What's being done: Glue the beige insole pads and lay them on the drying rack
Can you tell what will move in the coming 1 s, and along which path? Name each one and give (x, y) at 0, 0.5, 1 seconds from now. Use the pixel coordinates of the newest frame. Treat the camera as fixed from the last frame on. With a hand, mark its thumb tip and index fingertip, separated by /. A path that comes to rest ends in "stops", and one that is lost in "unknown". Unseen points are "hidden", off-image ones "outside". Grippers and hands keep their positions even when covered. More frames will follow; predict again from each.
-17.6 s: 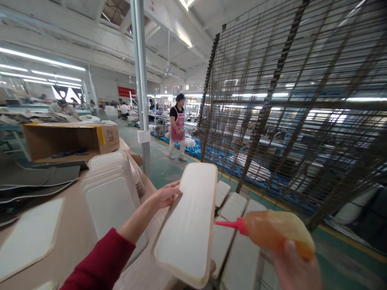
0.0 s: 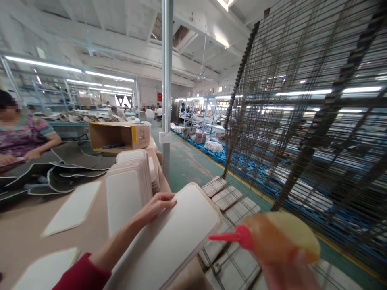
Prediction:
amber glue bottle with red nozzle: (275, 238) (269, 217) (283, 237)
stack of beige insole pads: (166, 243) (157, 257) (157, 250)
left hand: (178, 203)/(184, 201) (177, 216)/(181, 221) (172, 207)/(180, 206)
right hand: (297, 245)/(283, 229) (285, 224)/(282, 202) (291, 247)/(290, 228)

